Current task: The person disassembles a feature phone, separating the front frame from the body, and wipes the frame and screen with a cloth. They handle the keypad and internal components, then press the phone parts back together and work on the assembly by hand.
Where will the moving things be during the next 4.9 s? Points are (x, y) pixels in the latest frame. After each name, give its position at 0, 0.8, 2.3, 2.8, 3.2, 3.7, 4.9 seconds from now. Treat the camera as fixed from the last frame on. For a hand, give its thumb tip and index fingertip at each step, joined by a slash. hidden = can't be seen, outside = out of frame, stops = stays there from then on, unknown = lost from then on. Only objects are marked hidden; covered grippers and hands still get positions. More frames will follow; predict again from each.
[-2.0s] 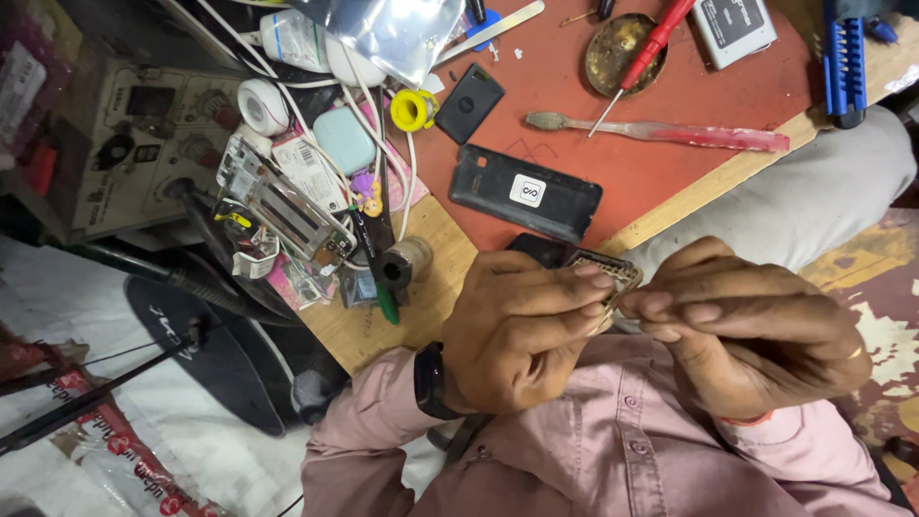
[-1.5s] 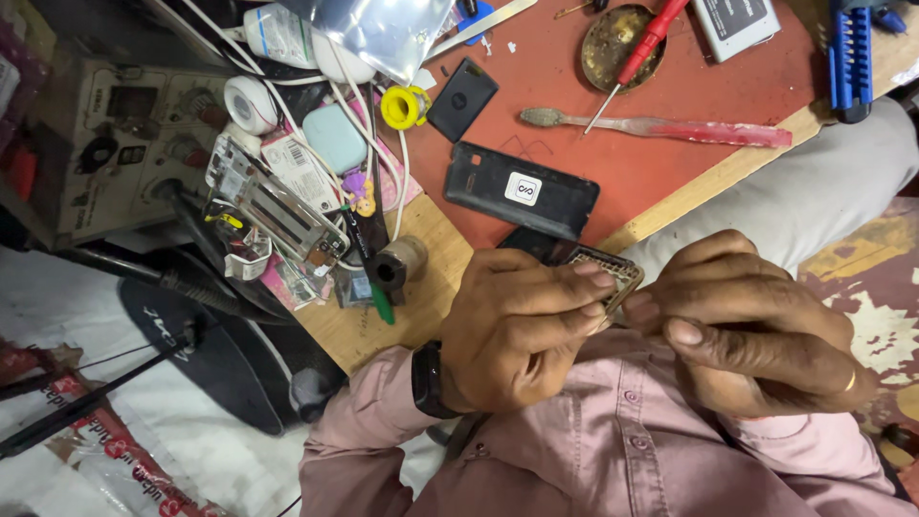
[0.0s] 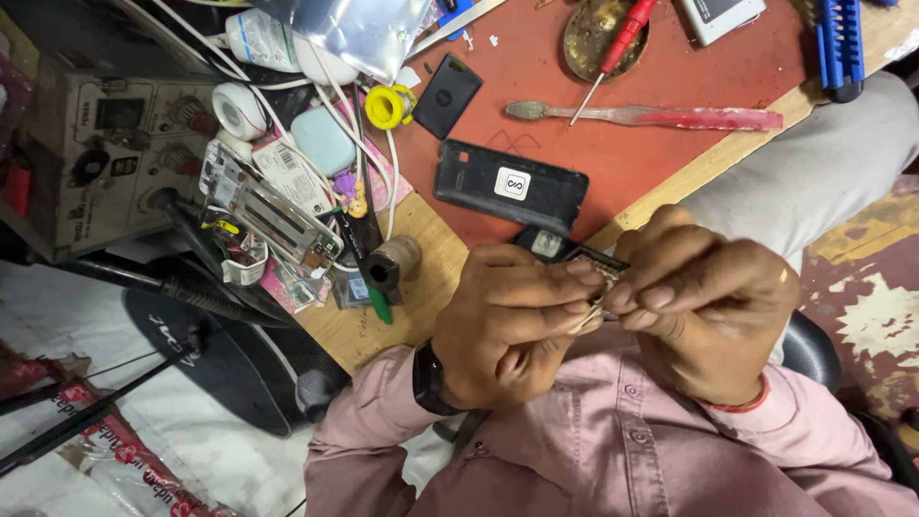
gold feature phone: (569, 273) (574, 273) (571, 267) (573, 271) (564, 271) (566, 269) (521, 246)
thin metal pry blade: (607, 310) hidden hidden hidden hidden (615, 307) (622, 258)
left hand: (592, 309)/(573, 315) (588, 302)/(566, 315) (582, 308)/(566, 308) (586, 310)/(569, 307) (583, 310)/(572, 301) (585, 302)/(571, 291) (521, 268)/(531, 208)
right hand: (641, 319)/(668, 298) (609, 349)/(654, 353) (622, 322)/(662, 328) (595, 330)/(626, 329) (617, 348)/(635, 327) (663, 305)/(711, 282) (643, 261)/(672, 255)

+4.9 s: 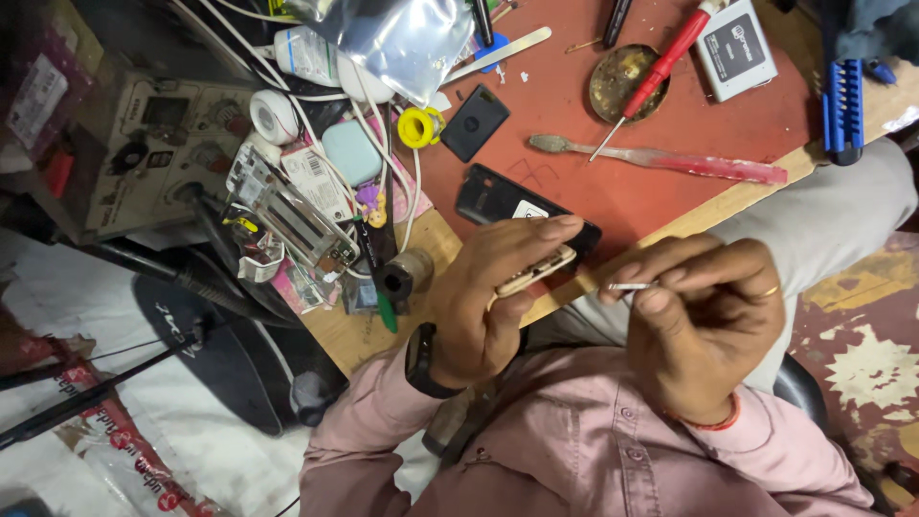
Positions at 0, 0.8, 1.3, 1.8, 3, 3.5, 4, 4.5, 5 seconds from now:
gold feature phone: (537, 269) (550, 289) (546, 293) (546, 292) (551, 296) (549, 298) (542, 296) stops
thin metal pry blade: (630, 287) (621, 324) (615, 322) (608, 319) (614, 339) (611, 340) hidden hidden hidden
left hand: (535, 289)/(549, 233) (580, 307)/(582, 291) (584, 309)/(587, 290) (576, 311)/(582, 295) (578, 304)/(582, 293) (578, 317)/(584, 296) (570, 316)/(570, 299) (568, 305)/(570, 291) (543, 297)/(568, 290)
right hand: (651, 292)/(678, 289) (644, 338)/(667, 337) (619, 339)/(658, 333) (651, 324)/(661, 308) (624, 360)/(641, 343) (633, 342)/(652, 328) (650, 315)/(665, 300) (621, 345)/(626, 316) (627, 311)/(650, 302)

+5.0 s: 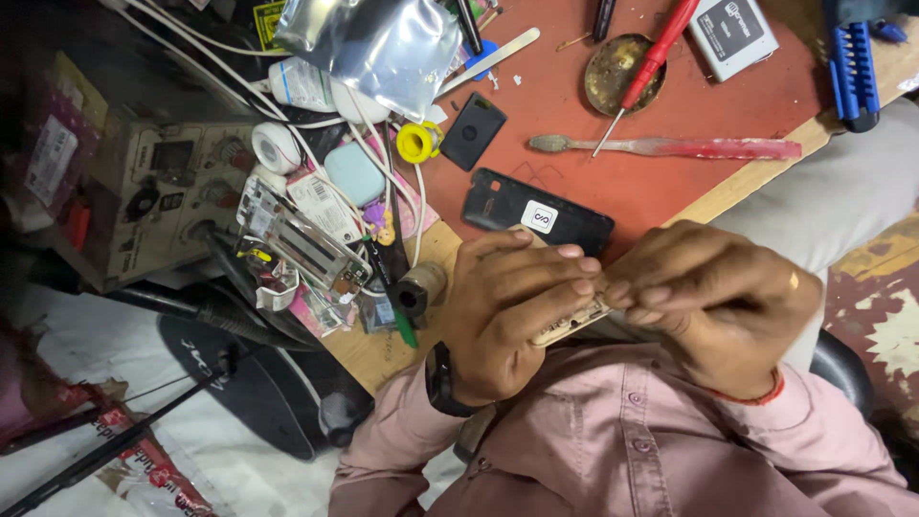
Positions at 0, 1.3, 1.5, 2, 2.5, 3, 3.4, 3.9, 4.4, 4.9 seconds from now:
gold feature phone: (553, 289) (569, 302) (546, 300) (529, 305) (564, 311) (563, 311) (557, 314) (547, 309) (547, 308) (555, 309)
thin metal pry blade: hidden hidden hidden hidden (636, 329) (630, 335) (624, 333) (616, 331) (626, 339) (634, 337)
black phone back cover with white sticker: (537, 214) (537, 214) (531, 231) (542, 181) stops
left hand: (556, 297)/(580, 288) (584, 317)/(591, 311) (560, 310)/(564, 306) (550, 315)/(542, 314) (602, 331)/(596, 315) (599, 326)/(596, 318) (600, 326)/(588, 322) (570, 319)/(565, 321) (565, 319)/(563, 319) (583, 309)/(571, 313)
right hand: (644, 303)/(667, 291) (720, 325)/(746, 305) (647, 317)/(648, 304) (608, 285)/(607, 268) (683, 320)/(681, 302) (666, 325)/(670, 307) (636, 352)/(648, 335) (641, 335)/(646, 317) (639, 336)/(661, 321) (644, 341)/(661, 324)

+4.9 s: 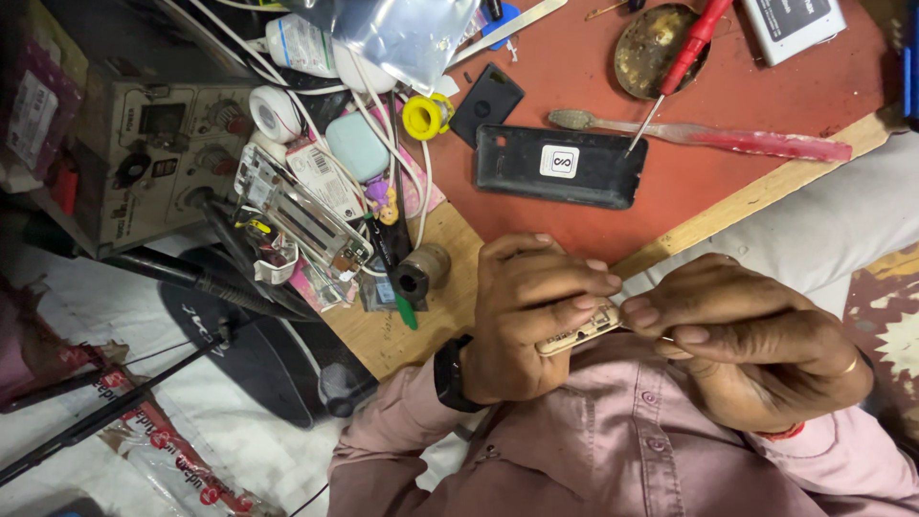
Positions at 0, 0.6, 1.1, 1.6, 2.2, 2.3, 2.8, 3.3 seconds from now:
left hand: (595, 300)/(583, 305) (608, 308)/(587, 306) (622, 317)/(590, 309) (600, 306)/(584, 306) (604, 307)/(583, 307) (606, 310)/(583, 307) (609, 312)/(590, 309) (613, 323)/(589, 315)
right hand: (658, 340)/(680, 324) (660, 353)/(671, 339) (635, 351)/(663, 352) (680, 353)/(675, 336) (647, 353)/(665, 333) (642, 356)/(664, 336) (648, 341)/(660, 331) (657, 348)/(676, 327)

